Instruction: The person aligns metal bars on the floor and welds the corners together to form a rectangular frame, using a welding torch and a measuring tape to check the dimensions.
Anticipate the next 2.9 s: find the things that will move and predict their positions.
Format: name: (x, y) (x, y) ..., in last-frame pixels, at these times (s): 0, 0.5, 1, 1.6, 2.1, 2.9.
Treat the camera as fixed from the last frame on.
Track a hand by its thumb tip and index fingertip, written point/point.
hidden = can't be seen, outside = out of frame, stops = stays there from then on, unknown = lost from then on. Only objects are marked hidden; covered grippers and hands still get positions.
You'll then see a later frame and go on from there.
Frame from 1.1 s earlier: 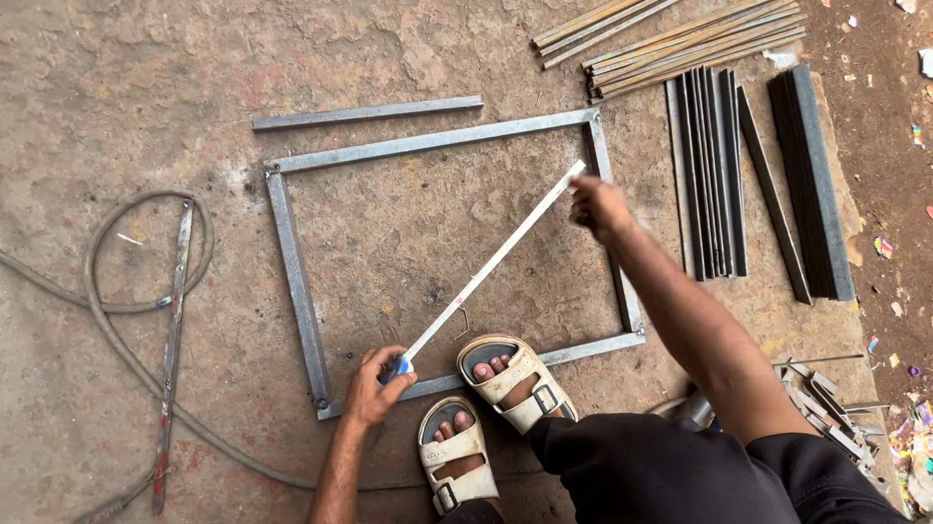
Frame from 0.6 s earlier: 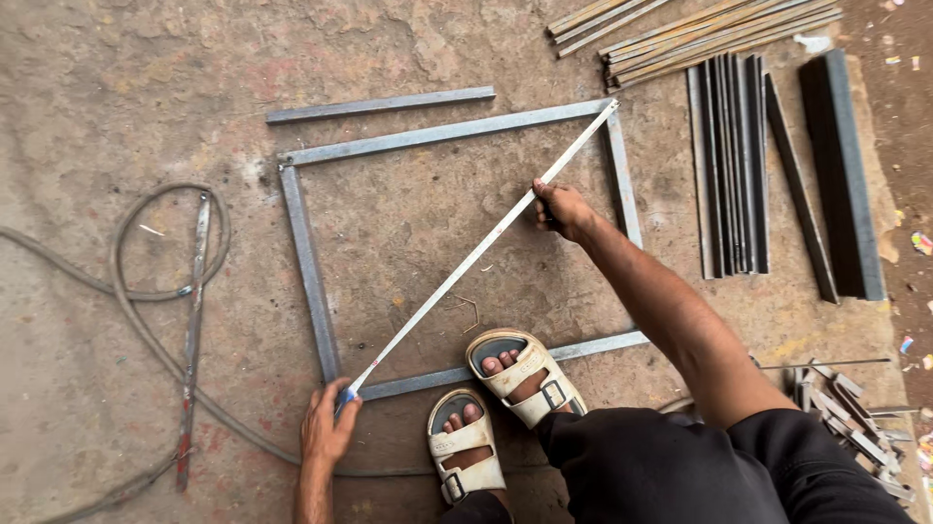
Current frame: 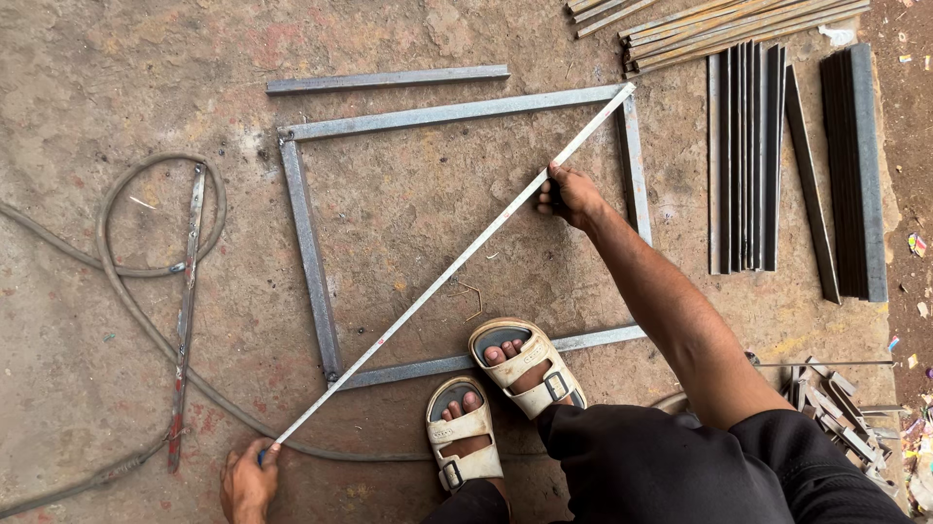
blue tape measure with white blade: (449, 272) (440, 284) (452, 275) (413, 266) (408, 266) (452, 232)
small dark welding glass: (557, 196) (560, 204) (563, 196) (529, 172) (526, 167) hidden
left hand: (277, 440)/(267, 436) (271, 442)/(259, 432) (274, 442)/(265, 437) (238, 443)/(230, 441) (239, 439)/(231, 438) (301, 404)/(291, 398)
right hand: (551, 164)/(548, 176) (553, 178)/(546, 186) (561, 175)/(552, 185) (531, 151)/(519, 160) (531, 149)/(517, 160) (526, 158)/(513, 169)

